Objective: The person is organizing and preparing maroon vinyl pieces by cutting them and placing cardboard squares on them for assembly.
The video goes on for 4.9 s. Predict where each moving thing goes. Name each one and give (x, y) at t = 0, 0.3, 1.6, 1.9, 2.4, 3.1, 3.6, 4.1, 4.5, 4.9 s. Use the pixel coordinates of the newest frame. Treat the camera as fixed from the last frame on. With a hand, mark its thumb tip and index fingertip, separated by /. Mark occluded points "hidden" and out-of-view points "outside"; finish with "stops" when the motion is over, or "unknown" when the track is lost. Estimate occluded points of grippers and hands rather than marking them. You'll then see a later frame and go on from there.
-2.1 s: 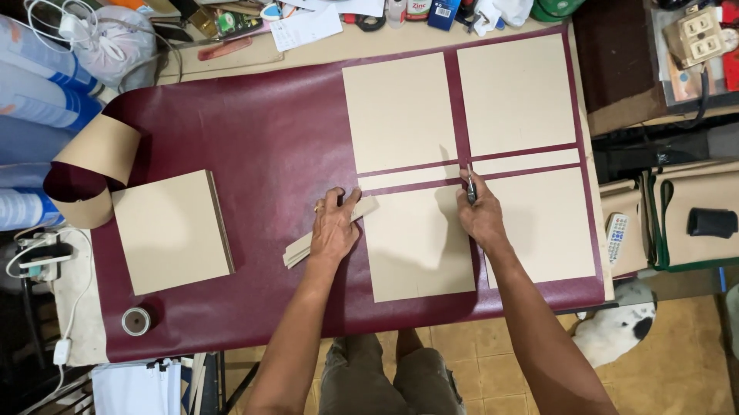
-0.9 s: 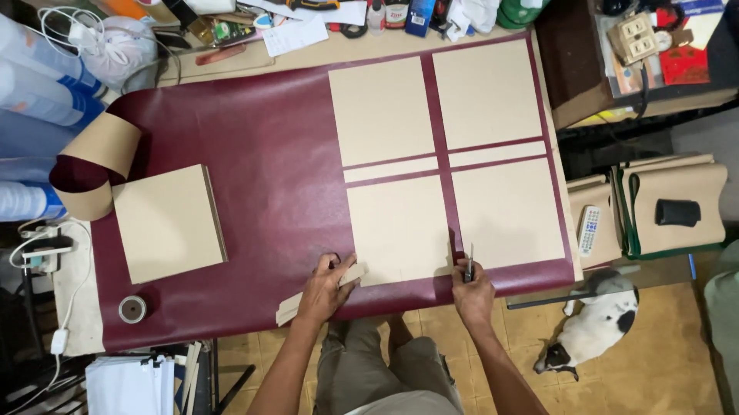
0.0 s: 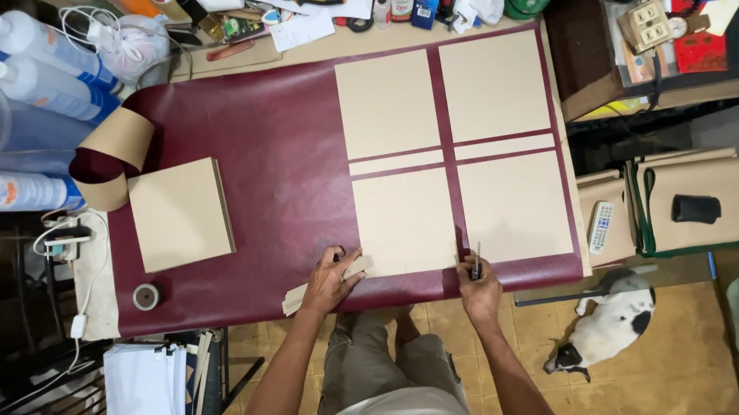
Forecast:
utility knife: (477, 266) (506, 290) (230, 230) (233, 237) (306, 218) (343, 145) (342, 164) (359, 270) (367, 281) (361, 284)
bunch of cardboard strips: (327, 286) (325, 287) (136, 267) (130, 270) (177, 244) (233, 177) (218, 191) (233, 280) (245, 293) (237, 289)
cardboard square: (180, 214) (180, 214) (182, 212) (179, 211) (247, 186) (285, 119) (282, 135) (294, 236) (300, 237) (300, 234)
left hand: (361, 276)/(360, 251) (359, 279)/(358, 253) (147, 250)/(141, 250) (137, 244)/(140, 249) (189, 219)/(194, 220) (237, 160)/(241, 157) (225, 168)/(226, 177) (245, 275)/(248, 269) (258, 292)/(255, 281) (254, 288)/(256, 281)
right hand: (459, 269)/(465, 261) (486, 279)/(488, 275) (222, 236)/(229, 230) (215, 237)/(224, 231) (287, 215)/(293, 219) (330, 151)/(335, 145) (325, 165)/(332, 167) (346, 268)/(352, 265) (348, 285)/(356, 279) (342, 282)/(350, 278)

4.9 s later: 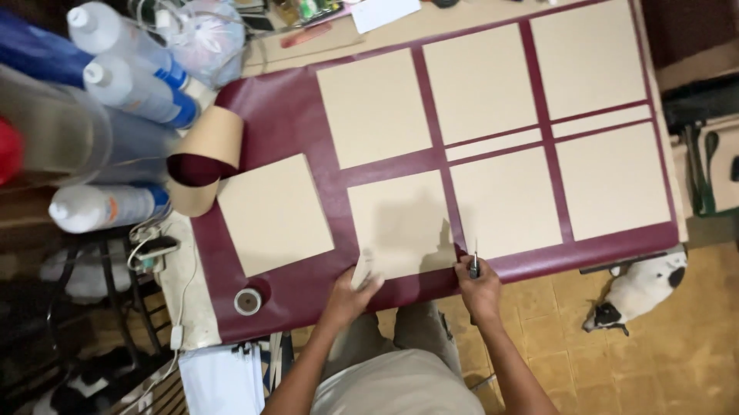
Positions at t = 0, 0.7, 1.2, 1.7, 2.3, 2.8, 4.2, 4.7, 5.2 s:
utility knife: (475, 265) (466, 228) (453, 159) (451, 163) (439, 146) (442, 148) (447, 171) stops
bunch of cardboard strips: (357, 281) (335, 262) (331, 199) (341, 195) (334, 173) (335, 171) (345, 195) stops
cardboard strip: hidden (407, 247) (383, 159) (391, 161) stops
left hand: (378, 279)/(371, 271) (357, 248)/(348, 246) (335, 191)/(333, 183) (344, 195)/(341, 177) (337, 174)/(335, 152) (338, 172)/(337, 148) (344, 201)/(343, 176) stops
right hand: (455, 265)/(459, 260) (449, 228)/(447, 227) (438, 161)/(441, 167) (440, 166)/(437, 158) (431, 148)/(430, 133) (432, 146)/(430, 132) (441, 177)/(438, 164) (440, 176)/(437, 162) (446, 174)/(442, 157)

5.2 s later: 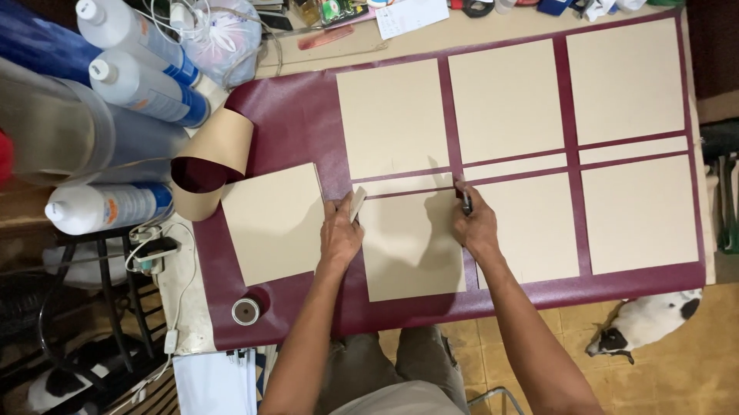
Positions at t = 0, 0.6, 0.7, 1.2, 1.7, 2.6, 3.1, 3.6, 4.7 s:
utility knife: (465, 202) (482, 279) (482, 277) (484, 284) (485, 284) (483, 292) (478, 292) (482, 266) (468, 198)
bunch of cardboard strips: (353, 216) (350, 302) (350, 304) (350, 307) (351, 306) (356, 318) (357, 313) (354, 290) (346, 224)
left hand: (352, 223)/(350, 194) (354, 287)/(357, 278) (354, 288)/(358, 280) (355, 293)/(359, 282) (356, 291)/(361, 283) (364, 305)/(368, 287) (364, 303)/(367, 285) (360, 282)/(363, 268) (351, 213)/(356, 197)
right hand: (462, 204)/(460, 185) (466, 282)/(468, 270) (466, 282)/(468, 271) (468, 286)/(469, 276) (469, 287)/(470, 276) (472, 290)/(470, 272) (465, 292)/(464, 274) (469, 265)/(467, 250) (458, 195)/(457, 179)

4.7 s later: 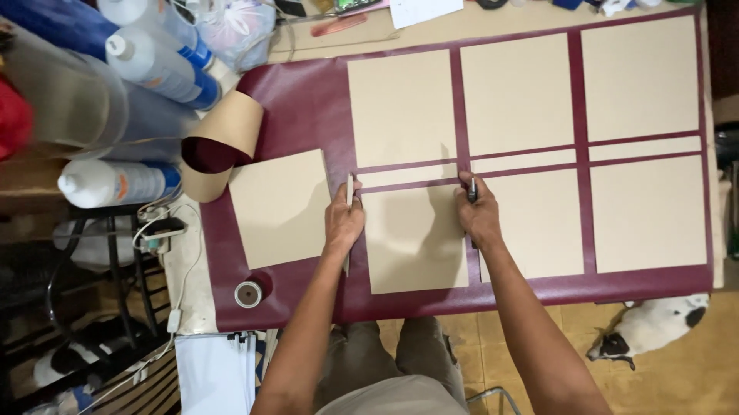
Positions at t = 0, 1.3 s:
utility knife: (472, 190) (484, 201)
right hand: (462, 187)/(462, 171) (470, 200)/(471, 191)

